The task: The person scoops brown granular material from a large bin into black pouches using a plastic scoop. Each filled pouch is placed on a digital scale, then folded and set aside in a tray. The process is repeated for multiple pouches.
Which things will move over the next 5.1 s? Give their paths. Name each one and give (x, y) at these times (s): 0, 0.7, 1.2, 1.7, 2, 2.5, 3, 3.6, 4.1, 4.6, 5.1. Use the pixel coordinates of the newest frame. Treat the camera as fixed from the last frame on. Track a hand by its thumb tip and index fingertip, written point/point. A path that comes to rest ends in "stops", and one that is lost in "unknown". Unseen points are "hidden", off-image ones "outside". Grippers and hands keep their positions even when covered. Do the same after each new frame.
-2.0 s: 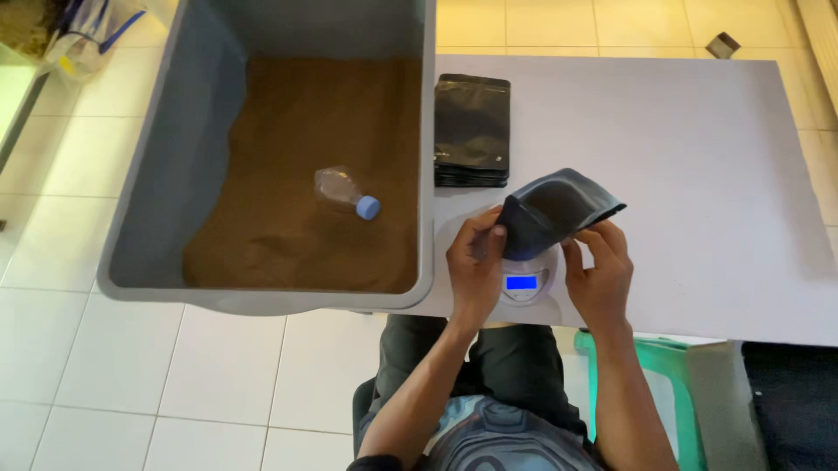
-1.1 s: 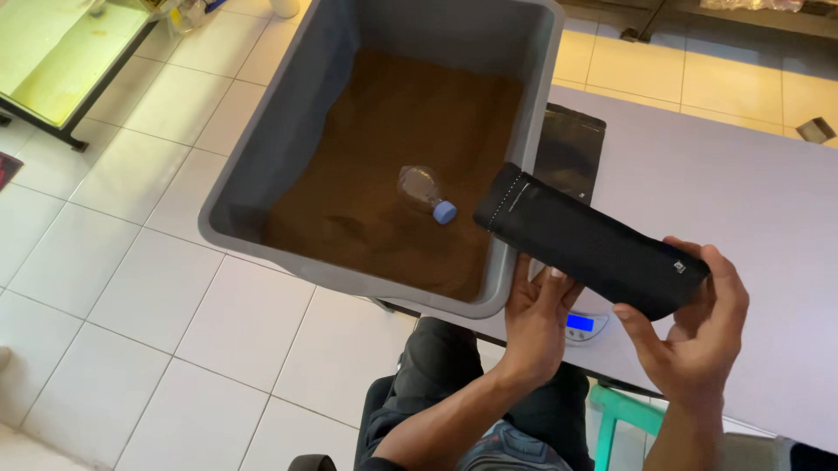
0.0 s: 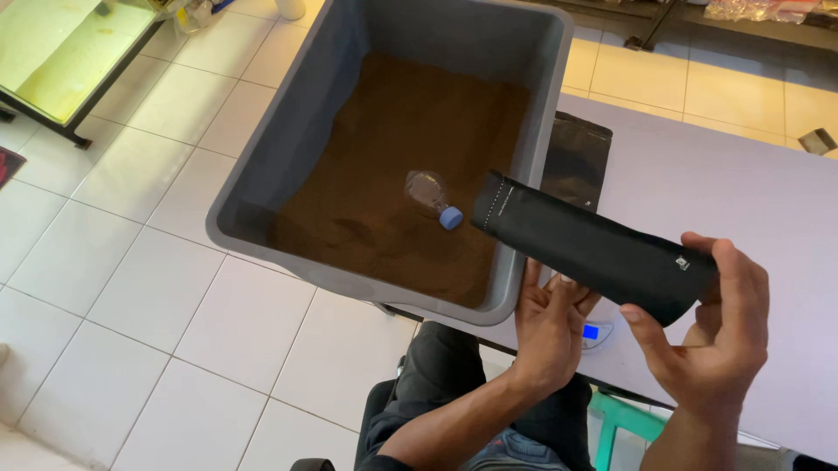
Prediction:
black stand-up pouch: (593, 246) (590, 246) (586, 243) (616, 256) (633, 273) (627, 269) (627, 269) (627, 269) (627, 269) (629, 267) (590, 248)
left hand: (572, 272)/(557, 230) (570, 275)/(558, 233) (560, 273)/(546, 241) (562, 266)/(564, 257) (583, 271)/(583, 251) (542, 264)/(548, 254) (545, 266)/(550, 257) (547, 270)/(550, 258) (555, 272)/(551, 252) (582, 269)/(582, 262) (558, 263)/(562, 251)
right hand: (630, 307)/(727, 243) (630, 306)/(723, 239) (632, 317)/(701, 257) (595, 307)/(649, 266) (597, 309)/(639, 275) (653, 299)/(662, 280) (645, 300)/(649, 283) (639, 301)/(643, 287) (638, 302)/(643, 289) (635, 300)/(637, 296) (614, 315)/(692, 272)

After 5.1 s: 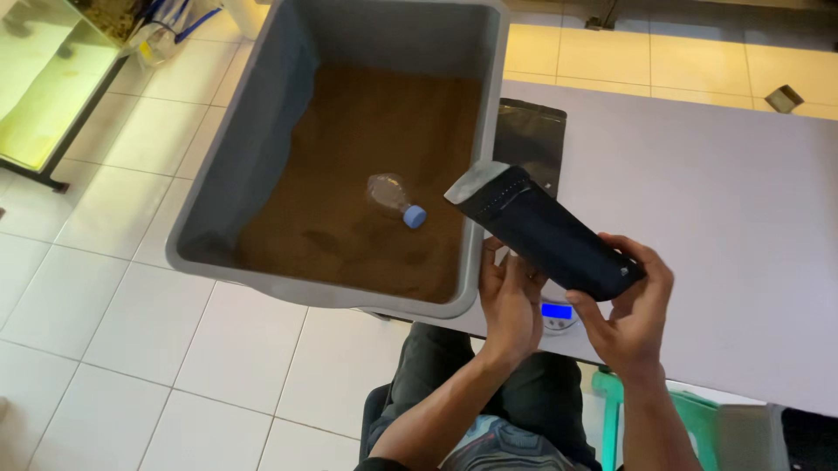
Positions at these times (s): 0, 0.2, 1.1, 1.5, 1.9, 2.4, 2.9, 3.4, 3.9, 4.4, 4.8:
black stand-up pouch: (543, 232) (539, 225) (521, 221) (524, 223) (537, 218) (587, 245) (581, 243) (581, 243) (581, 243) (639, 259) (708, 309)
left hand: (518, 250)/(520, 238) (520, 249)/(508, 223) (519, 245)/(511, 214) (518, 246)/(512, 212) (507, 251)/(502, 230) (543, 252)/(540, 227) (503, 243)/(516, 232) (502, 244)/(513, 233) (532, 259)/(517, 223) (604, 247)/(604, 240) (682, 288)/(682, 290)
right hand: (570, 295)/(637, 243) (577, 289)/(645, 246) (574, 268)/(625, 200) (579, 273)/(624, 208) (569, 279)/(612, 229) (572, 283)/(602, 246) (617, 269)/(624, 248) (613, 271)/(619, 250) (608, 274)/(614, 254) (669, 276)/(674, 274) (738, 330)/(742, 326)

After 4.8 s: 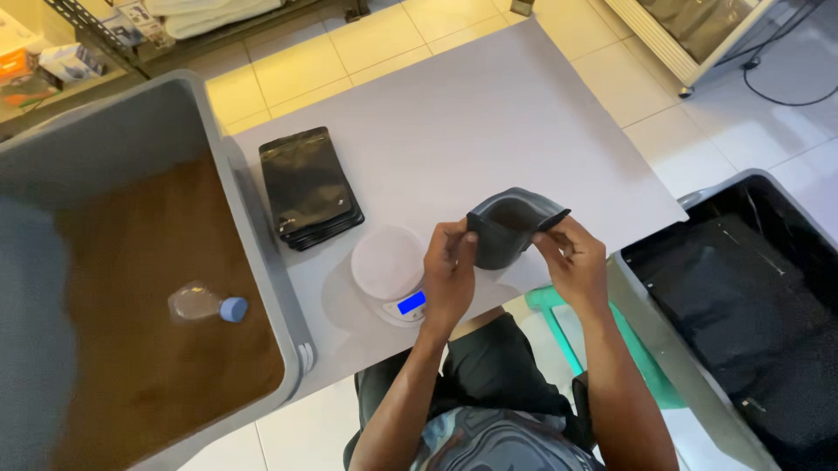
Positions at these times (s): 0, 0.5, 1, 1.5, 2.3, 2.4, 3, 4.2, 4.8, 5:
black stand-up pouch: (511, 228) (507, 245) (511, 246) (514, 247) (514, 247) (514, 246) (514, 247) (510, 251) (513, 237) (521, 236)
left hand: (470, 233)/(471, 233) (468, 233)/(472, 226) (501, 243)/(494, 231) (522, 242)/(516, 228) (516, 246)/(514, 227) (511, 244)/(507, 231) (504, 244)/(496, 235) (517, 250)/(511, 224) (490, 230)/(495, 218) (490, 226)/(499, 221)
right hand: (535, 233)/(535, 228) (547, 231)/(544, 225) (514, 237)/(525, 224) (522, 237)/(532, 230) (529, 237)/(537, 232) (534, 236)/(544, 231) (542, 232)/(551, 226) (525, 244)/(536, 235) (528, 254)/(533, 230) (538, 239)/(540, 228)

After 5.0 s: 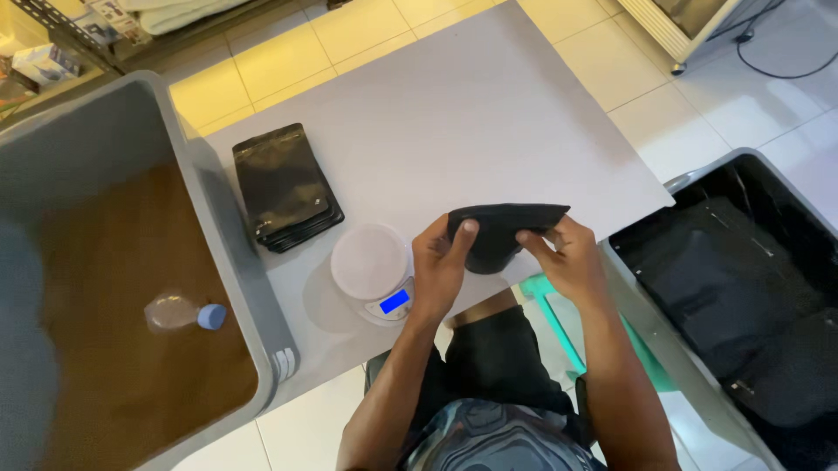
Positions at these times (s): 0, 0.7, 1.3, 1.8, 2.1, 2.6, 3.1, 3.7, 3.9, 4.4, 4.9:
black stand-up pouch: (500, 233) (711, 246) outside (837, 357) (837, 359) outside outside hidden hidden hidden hidden
black stand-up pouch: (283, 181) (283, 181) (283, 181) (283, 181) (283, 181) (283, 181) (283, 181) (283, 181) (283, 181) (284, 166) (372, 217)
left hand: (468, 223)/(478, 218) (674, 213)/(683, 222) (837, 332)/outside (762, 370)/(782, 336) (773, 370)/(790, 338) (795, 361)/(823, 331) (729, 275)/(756, 247) (320, 257)/(307, 237) (294, 274)/(290, 258) (292, 278)/(287, 262) (278, 253)/(236, 235)
right hand: (519, 234)/(521, 222) (649, 278)/(729, 228) (805, 354)/outside (770, 377)/(804, 351) (770, 378)/(796, 351) (798, 373)/(831, 348) (731, 291)/(755, 255) (350, 249)/(342, 214) (291, 233)/(277, 208) (276, 219)/(271, 217) (367, 193)/(364, 223)

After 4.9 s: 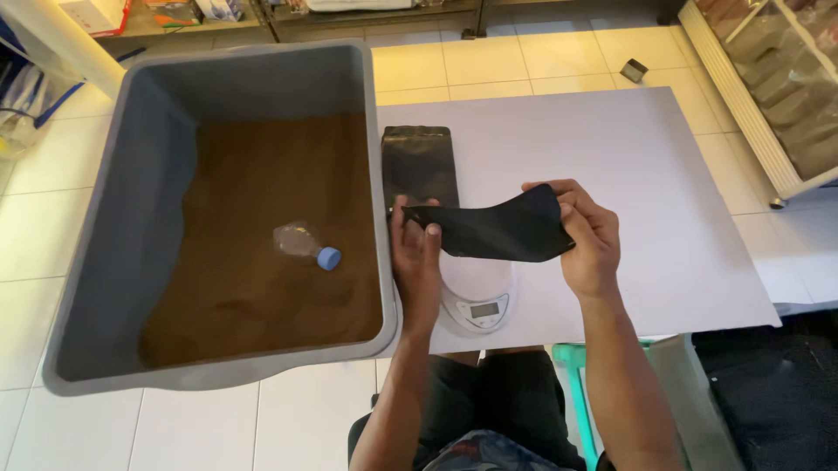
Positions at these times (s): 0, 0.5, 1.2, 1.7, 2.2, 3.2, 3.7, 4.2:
black stand-up pouch: (495, 228) (534, 182) (493, 171) (471, 190) (473, 217) (502, 198) (524, 205) (524, 216)
left hand: (435, 226)/(400, 198) (508, 230)/(497, 205) (541, 230)/(545, 192) (551, 242)/(532, 197) (529, 259)/(539, 208) (598, 256)/(624, 239) (494, 188)/(479, 157) (491, 186)/(487, 188)
right hand: (559, 203)/(541, 227) (508, 260)/(523, 213) (558, 227)/(558, 214) (550, 233)/(550, 233) (540, 251)/(542, 248) (585, 291)/(584, 232) (615, 281)/(592, 219) (586, 269)/(573, 235)

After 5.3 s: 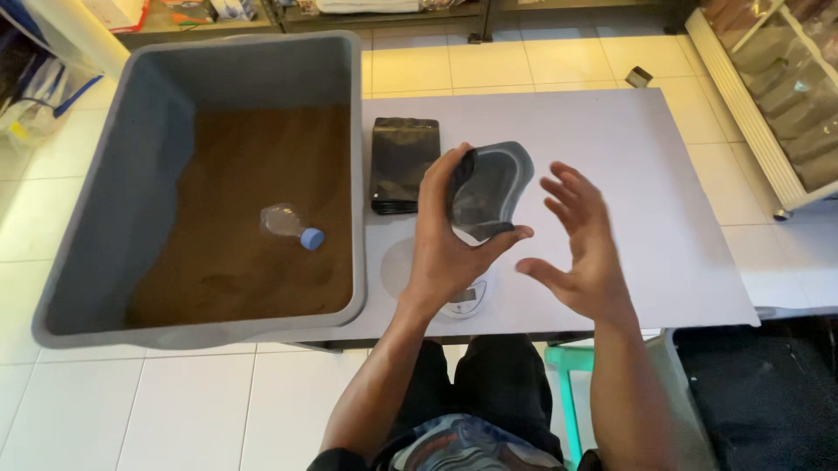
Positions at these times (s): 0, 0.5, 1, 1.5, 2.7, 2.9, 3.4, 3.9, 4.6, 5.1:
black stand-up pouch: (487, 194) (205, 196) (100, 236) (157, 228) (197, 231) (196, 228) (200, 229) stops
clear plastic bottle scoop with blue cap: (291, 225) (291, 225) (278, 224) (292, 217) (258, 164) (267, 162) (288, 156) (209, 168) (296, 211) (218, 159)
left hand: (531, 239)/(460, 147) (298, 224)/(142, 175) (181, 235)/(16, 219) (222, 239)/(87, 203) (250, 245)/(140, 202) (247, 243)/(138, 201) (251, 246)/(145, 202) (259, 251)/(158, 198) (255, 250)/(145, 201) (253, 250)/(150, 199)
right hand: (511, 266)/(564, 172) (343, 221)/(325, 193) (309, 258)/(306, 236) (296, 200)/(291, 189) (257, 149)/(254, 141) (278, 272)/(289, 268) (277, 111)/(289, 126) (224, 157)/(207, 151) (281, 207)/(297, 213) (211, 130)/(215, 128)

